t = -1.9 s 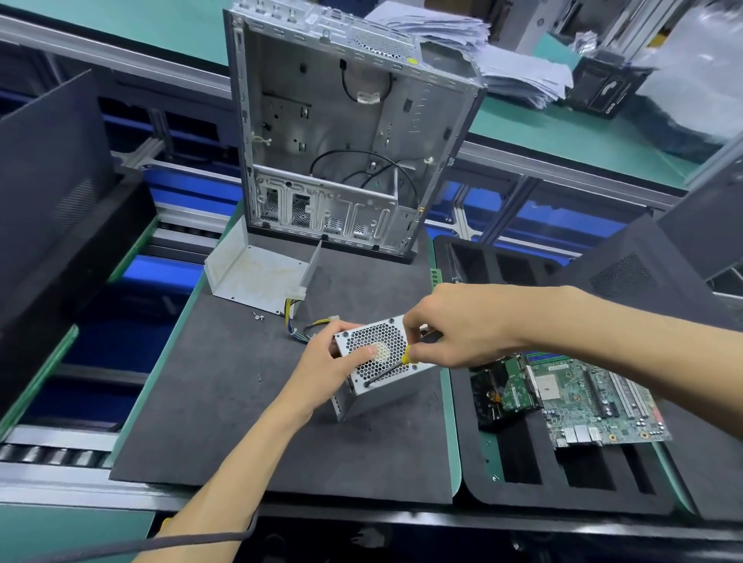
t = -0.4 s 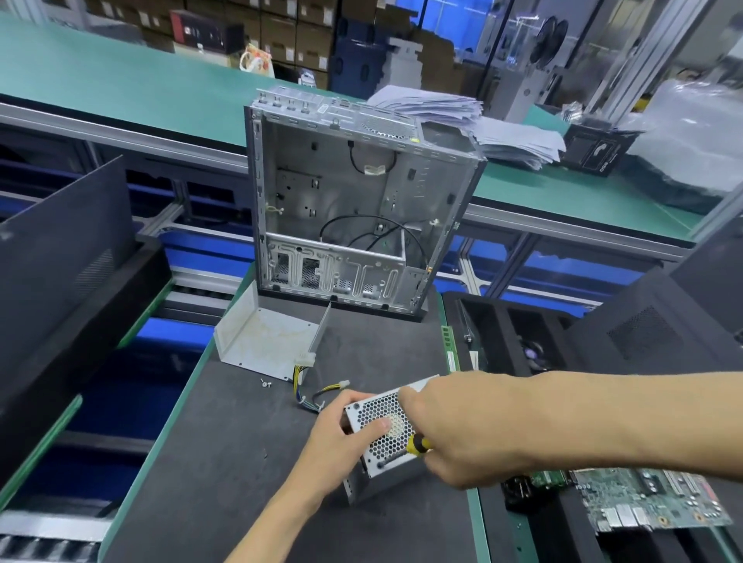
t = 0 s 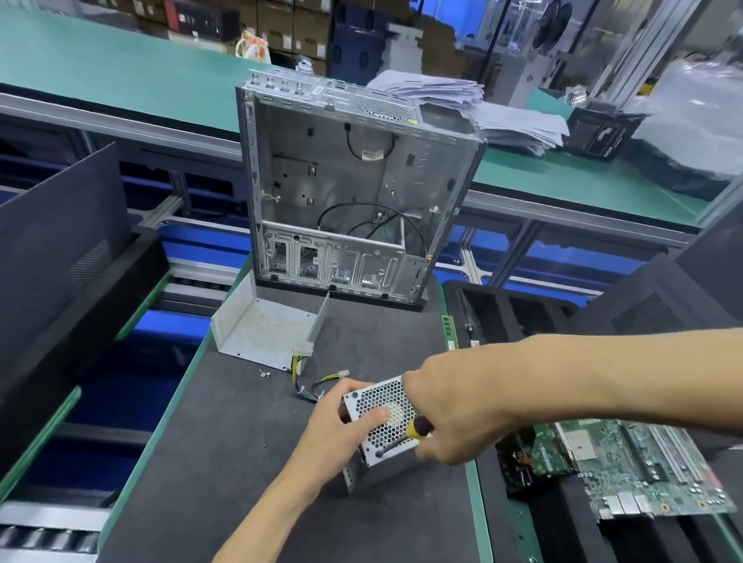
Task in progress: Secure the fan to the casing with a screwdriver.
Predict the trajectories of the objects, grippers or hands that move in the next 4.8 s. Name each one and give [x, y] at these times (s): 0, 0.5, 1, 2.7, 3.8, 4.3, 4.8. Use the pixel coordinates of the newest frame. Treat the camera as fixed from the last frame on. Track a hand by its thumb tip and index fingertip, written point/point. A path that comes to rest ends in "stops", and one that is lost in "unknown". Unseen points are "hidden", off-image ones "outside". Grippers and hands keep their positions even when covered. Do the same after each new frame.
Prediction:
power supply unit: [385, 430] [384, 430] [385, 431] [394, 435] [387, 441] [404, 424] [405, 423]
yellow and black screwdriver: [414, 430] [416, 419] [416, 419] [426, 442] [400, 430] [389, 335] [388, 356]
right hand: [417, 424]/[435, 418] [409, 421]/[434, 405] [415, 415]/[422, 389] [437, 428]/[467, 434] [404, 415]/[431, 411] [383, 338]/[391, 327] [382, 358]/[385, 351]

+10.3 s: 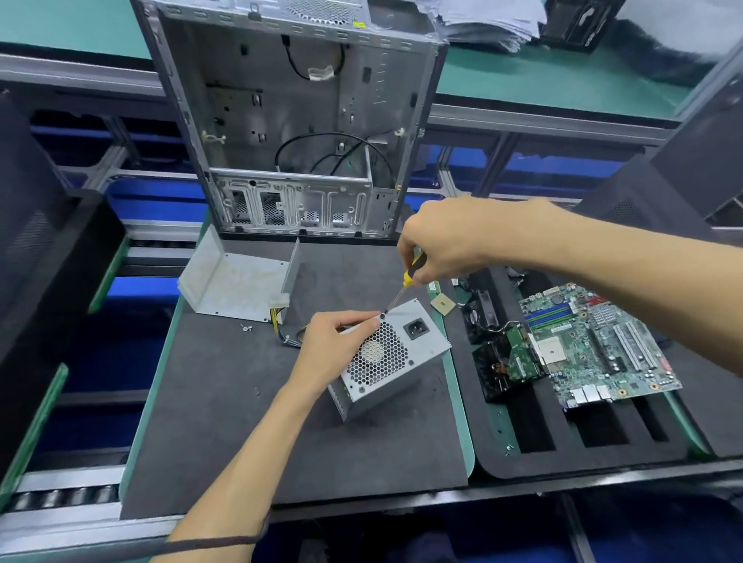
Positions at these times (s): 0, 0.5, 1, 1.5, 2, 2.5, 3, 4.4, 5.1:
yellow and black screwdriver: [409, 279] [404, 280] [407, 278] [393, 288] [405, 288] [394, 290] [400, 283] [403, 296] [400, 305]
right hand: [404, 278]/[406, 272] [401, 280]/[403, 274] [403, 279]/[406, 275] [395, 267]/[405, 263] [410, 280]/[430, 281] [394, 276]/[409, 265] [408, 282]/[429, 270] [418, 293]/[422, 295] [409, 290]/[419, 299]

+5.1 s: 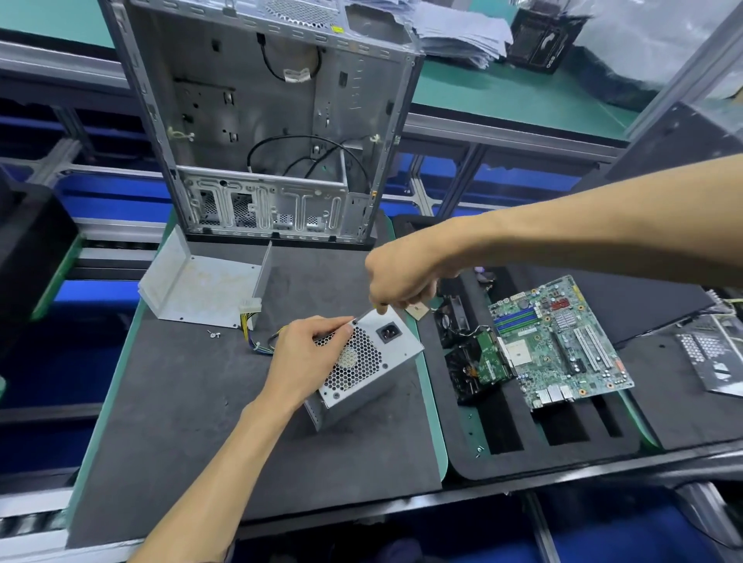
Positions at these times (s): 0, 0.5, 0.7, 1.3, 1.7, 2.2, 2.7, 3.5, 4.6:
yellow and black screwdriver: [376, 310] [375, 303] [374, 301] [373, 293] [385, 303] [375, 311] [364, 319] [379, 296] [373, 292]
left hand: [348, 324]/[353, 318] [350, 326]/[355, 320] [347, 329]/[355, 326] [351, 326]/[355, 320] [355, 332]/[360, 325] [358, 337]/[363, 331] [350, 327]/[356, 321] stops
right hand: [385, 295]/[395, 303] [376, 299]/[373, 297] [382, 310]/[383, 311] [378, 281]/[385, 283] [394, 292]/[401, 287] [387, 310]/[396, 308] [388, 302]/[390, 298] [386, 290]/[409, 292] [372, 286]/[392, 271]

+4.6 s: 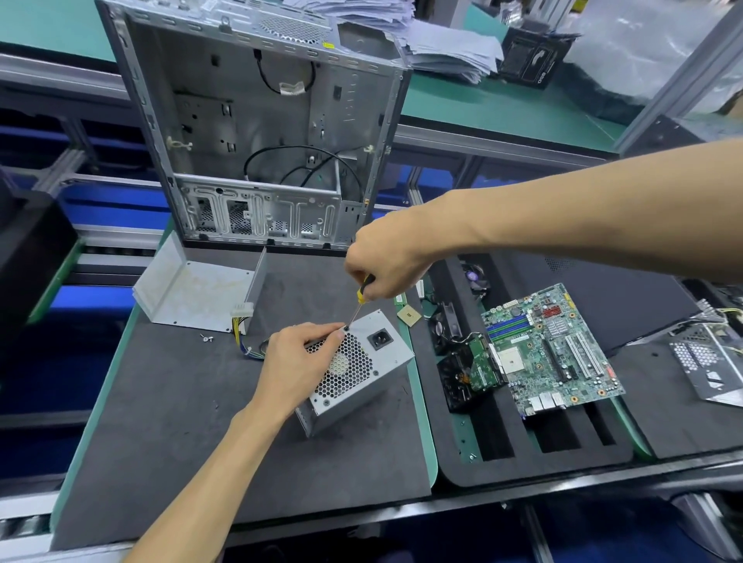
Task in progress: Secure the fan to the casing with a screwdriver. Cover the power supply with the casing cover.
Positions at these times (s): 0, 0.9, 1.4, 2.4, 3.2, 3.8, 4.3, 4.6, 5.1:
power supply unit: [353, 370] [350, 370] [350, 369] [348, 369] [376, 389] [361, 388] [361, 390] [361, 390] [354, 397]
yellow and black screwdriver: [361, 296] [360, 303] [354, 300] [371, 295] [436, 339] [405, 358] [403, 322] [355, 289] [334, 291]
left hand: [338, 329]/[342, 325] [337, 329]/[341, 325] [337, 329]/[342, 326] [337, 328]/[342, 325] [385, 412]/[373, 381] [356, 468]/[351, 433] [357, 363]/[353, 369] [346, 331]/[349, 318] [339, 336]/[350, 317]
right hand: [360, 290]/[380, 276] [363, 291]/[390, 286] [359, 285]/[377, 275] [364, 296]/[402, 288] [413, 331]/[401, 353] [398, 368]/[387, 385] [402, 334]/[400, 337] [360, 295]/[356, 289] [338, 294]/[336, 287]

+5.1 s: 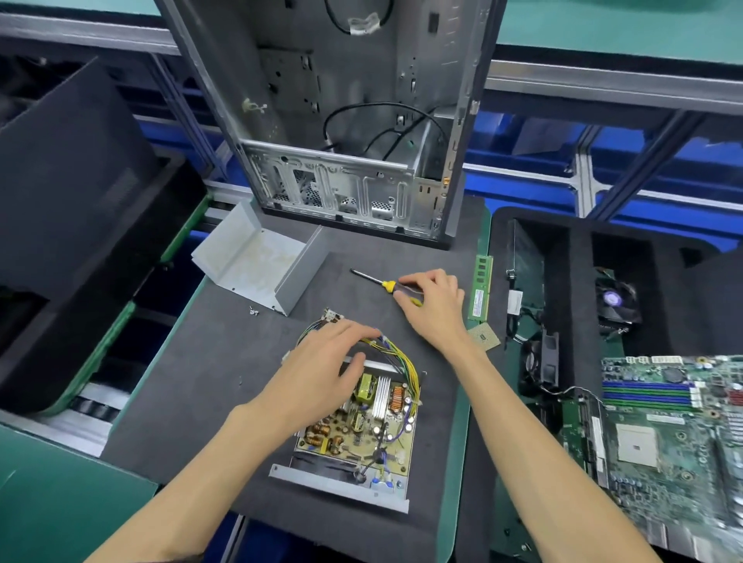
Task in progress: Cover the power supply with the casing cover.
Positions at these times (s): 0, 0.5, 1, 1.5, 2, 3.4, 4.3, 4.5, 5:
power supply unit: [353, 432] [358, 430] [356, 427] [359, 433] [352, 438] [345, 418] stops
U-shaped metal power supply cover: [260, 260] [260, 260] [260, 260] [260, 260] [260, 260] [263, 265] [329, 233] [333, 247] [369, 314]
left hand: [361, 352]/[382, 330] [387, 366]/[391, 354] [388, 360]/[380, 367] [345, 346]/[343, 363] [341, 358]/[340, 382] [212, 292]/[214, 290] [224, 254]/[259, 295] [232, 263]/[262, 297] [259, 326]/[305, 317]
right hand: [397, 291]/[399, 282] [436, 320]/[418, 317] [406, 371]/[394, 373] [393, 339]/[369, 337] [458, 412]/[429, 410] [292, 260]/[304, 279] [357, 285]/[356, 297] [382, 304]/[365, 301] [485, 319]/[428, 326]

